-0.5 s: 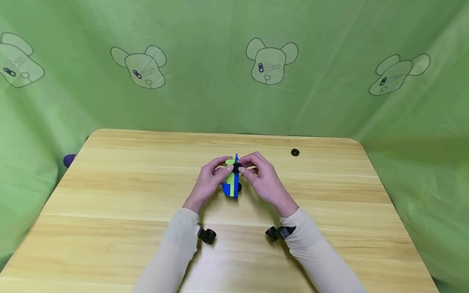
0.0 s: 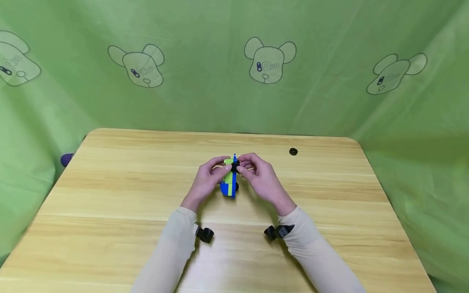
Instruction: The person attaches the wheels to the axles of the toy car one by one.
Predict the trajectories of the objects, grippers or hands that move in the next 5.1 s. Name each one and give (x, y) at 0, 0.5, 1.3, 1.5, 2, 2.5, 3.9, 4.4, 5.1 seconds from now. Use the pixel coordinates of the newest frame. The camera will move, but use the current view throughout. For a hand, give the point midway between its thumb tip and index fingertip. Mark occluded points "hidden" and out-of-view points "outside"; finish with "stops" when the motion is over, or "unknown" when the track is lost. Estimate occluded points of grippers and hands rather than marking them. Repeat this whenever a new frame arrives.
black toy wheel: (234, 167) (236, 167) (236, 167) (237, 167) (237, 167) (236, 167) (241, 158) (238, 159) (237, 156)
right hand: (249, 164) (250, 165) (251, 166) (250, 166) (251, 166) (250, 166) (255, 157) (254, 156) (282, 160)

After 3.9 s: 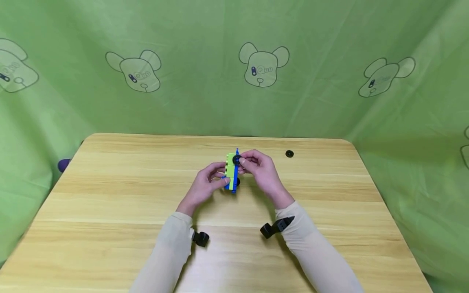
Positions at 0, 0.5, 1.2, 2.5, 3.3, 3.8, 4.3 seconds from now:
right hand: (251, 159) (250, 158) (278, 161) (299, 151) (298, 153) (300, 153) (303, 156)

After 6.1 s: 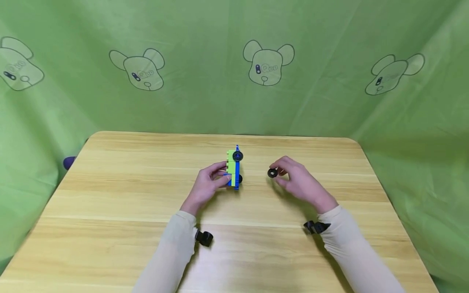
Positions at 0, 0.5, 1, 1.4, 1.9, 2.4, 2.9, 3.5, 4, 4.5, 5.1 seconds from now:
black toy wheel: (273, 173) (266, 176) (256, 181) (248, 183) (243, 182) (241, 180) stops
right hand: (283, 173) (276, 176) (267, 182) (259, 184) (254, 183) (252, 181) (250, 177) stops

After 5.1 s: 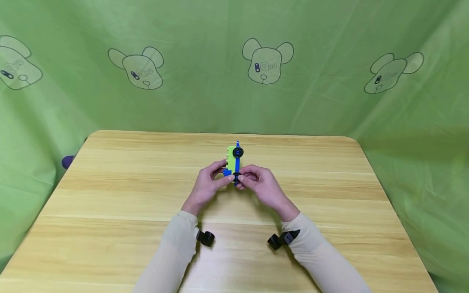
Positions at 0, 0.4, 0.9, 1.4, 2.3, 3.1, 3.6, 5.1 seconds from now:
green and blue toy car: (233, 165) (234, 164) (235, 166) (237, 170) (239, 169) (242, 164) (240, 163) (237, 153)
black toy wheel: (237, 152) (240, 153) (244, 157) (249, 172) (251, 178) (253, 174) (250, 172) (246, 161)
black toy wheel: (237, 178) (236, 178) (233, 179) (228, 184) (229, 179) (229, 171) (227, 170) (227, 160)
left hand: (242, 167) (242, 165) (239, 166) (241, 169) (243, 167) (236, 165) (236, 162) (236, 152)
right hand: (250, 176) (250, 177) (255, 175) (269, 160) (270, 169) (273, 165) (269, 164) (265, 154)

